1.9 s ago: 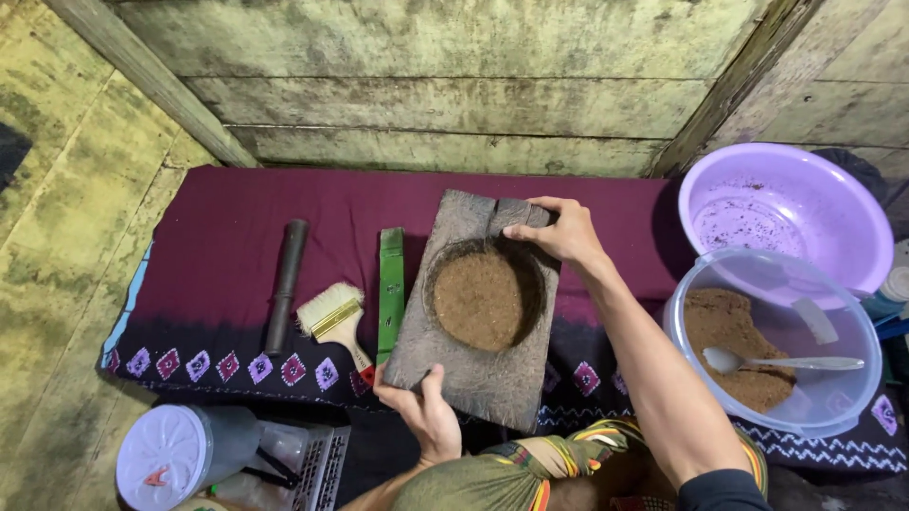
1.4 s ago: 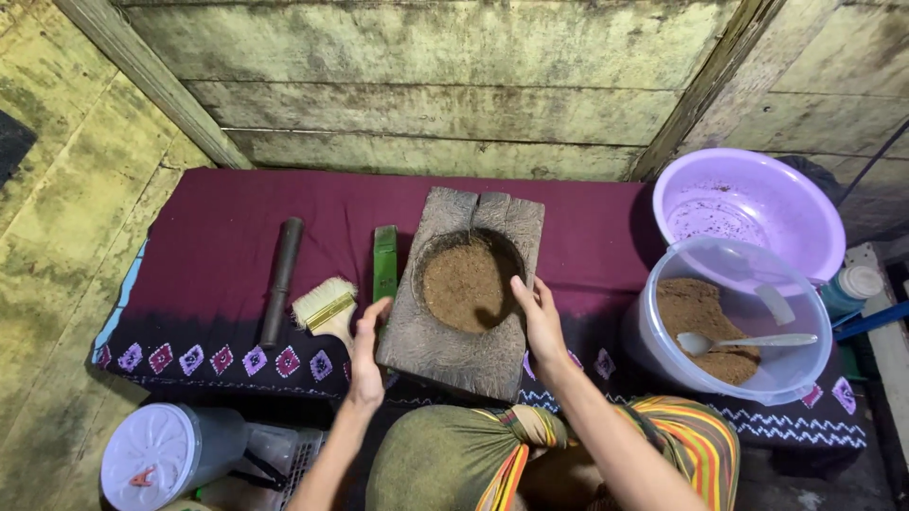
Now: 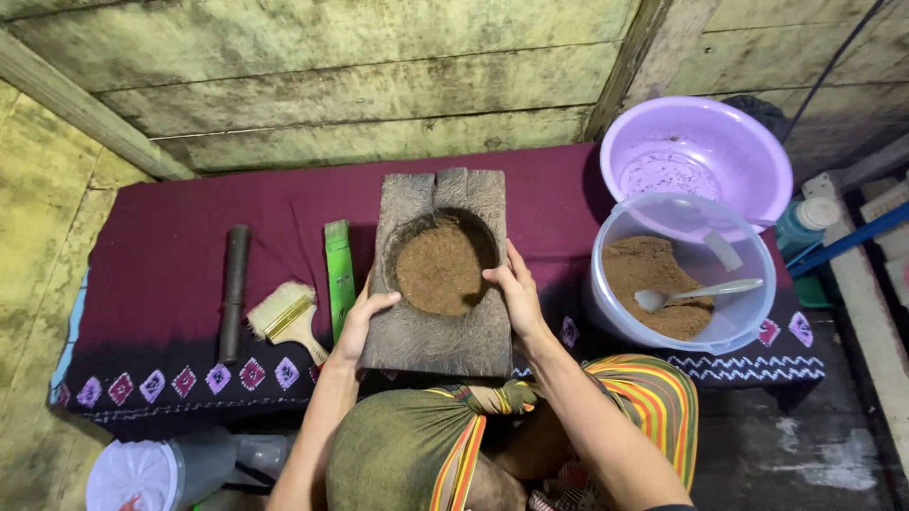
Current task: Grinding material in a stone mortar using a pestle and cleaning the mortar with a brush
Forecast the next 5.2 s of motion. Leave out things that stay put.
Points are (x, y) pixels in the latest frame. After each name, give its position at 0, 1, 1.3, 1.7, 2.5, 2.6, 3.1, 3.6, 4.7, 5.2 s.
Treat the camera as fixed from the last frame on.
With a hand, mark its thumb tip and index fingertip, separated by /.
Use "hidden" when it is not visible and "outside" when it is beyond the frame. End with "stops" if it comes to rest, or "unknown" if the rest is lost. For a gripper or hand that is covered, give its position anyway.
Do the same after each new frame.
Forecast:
rectangular stone mortar: (439, 273) (456, 263) stops
clear plastic bucket of brown powder: (680, 274) (687, 270) (683, 270) (785, 303) (794, 330) (795, 327) (804, 338) (889, 319) (714, 133) (730, 119)
purple plastic basin: (696, 166) (696, 166) (696, 166) (696, 166) (689, 172) (689, 173) (681, 170) (680, 214) (593, 277) (611, 279)
left hand: (403, 296)/(387, 254) (595, 365)/(570, 343) (578, 385)/(568, 351) (649, 322)/(627, 320) (673, 224)/(657, 238) (670, 227)/(658, 238) (653, 219)/(647, 225) (619, 271)/(608, 275) (506, 341)/(505, 316) unknown
right hand: (479, 274)/(498, 242) (722, 326)/(712, 342) (718, 340)/(716, 342) (797, 398)/(797, 381) (823, 413)/(813, 405) (828, 408)/(816, 402) (833, 421)/(821, 408) (896, 403)/(883, 394) (729, 177)/(718, 182) (744, 150)/(740, 167)

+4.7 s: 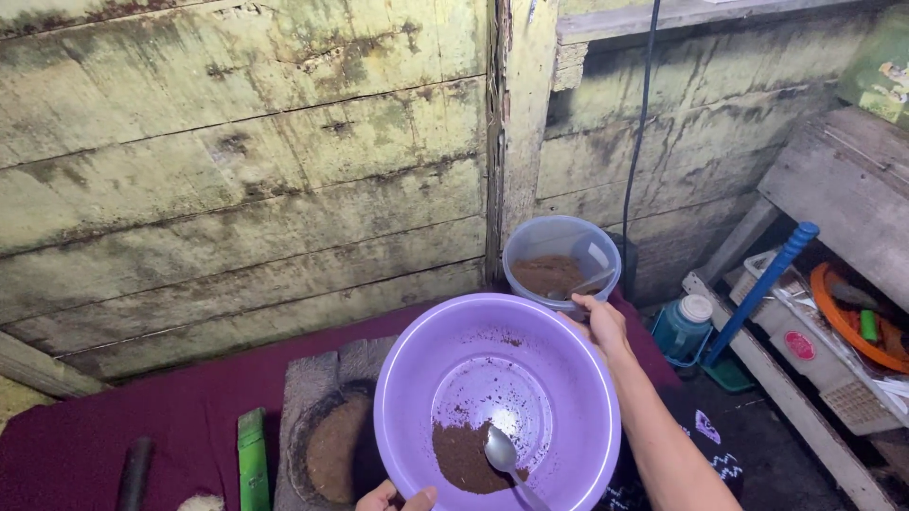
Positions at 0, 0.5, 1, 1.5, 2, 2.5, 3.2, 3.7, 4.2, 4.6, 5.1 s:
rectangular stone mortar: (335, 437) (335, 437) (335, 437) (335, 437) (335, 437) (335, 437) (362, 425) (358, 434) (326, 445) (317, 437) (317, 437)
purple plastic basin: (497, 409) (511, 407) (525, 406) (551, 385) (573, 373) (564, 388) stops
flat green strip: (253, 466) (253, 466) (253, 466) (253, 466) (253, 466) (253, 466) (253, 466) (253, 466) (253, 466) (253, 466) outside
right hand: (580, 299)/(577, 302) (581, 278)/(586, 290) (603, 419)/(609, 393) (620, 428)/(625, 402) (626, 427)/(640, 409) (404, 437)/(433, 402) (403, 432)/(423, 386) (400, 432)/(408, 386) (370, 443)/(386, 395) (324, 481)/(337, 430) outside

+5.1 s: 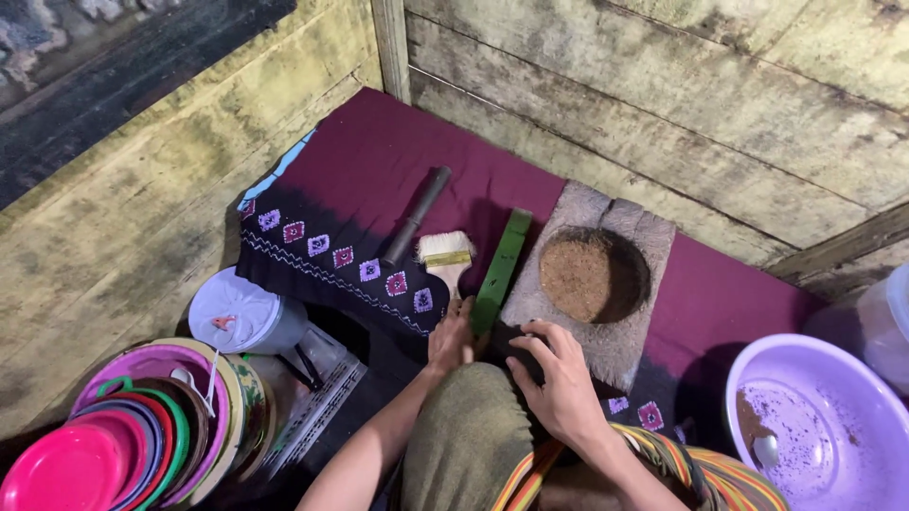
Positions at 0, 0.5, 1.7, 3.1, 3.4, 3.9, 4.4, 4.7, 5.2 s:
rectangular stone mortar: (591, 284) (591, 284) (591, 284) (585, 286) (584, 287) (581, 285) (585, 286) (596, 290) (611, 298)
flat green strip: (500, 273) (498, 269) (755, 317) (649, 270) (653, 279) (665, 281) (661, 284) (661, 291) (669, 303)
left hand: (473, 336)/(469, 297) (478, 323)/(464, 304) (582, 334)/(549, 282) (564, 316)/(538, 285) (560, 317)/(540, 286) (559, 318)/(539, 291) (563, 315)/(542, 291) (578, 324)/(553, 294) (562, 325)/(567, 301)
right hand: (511, 367)/(514, 345) (515, 369)/(517, 351) (697, 355)/(711, 353) (628, 316)/(654, 291) (629, 317)/(673, 302) (645, 310)/(672, 301) (639, 308)/(666, 301) (633, 311)/(664, 303) (649, 325)/(671, 307)

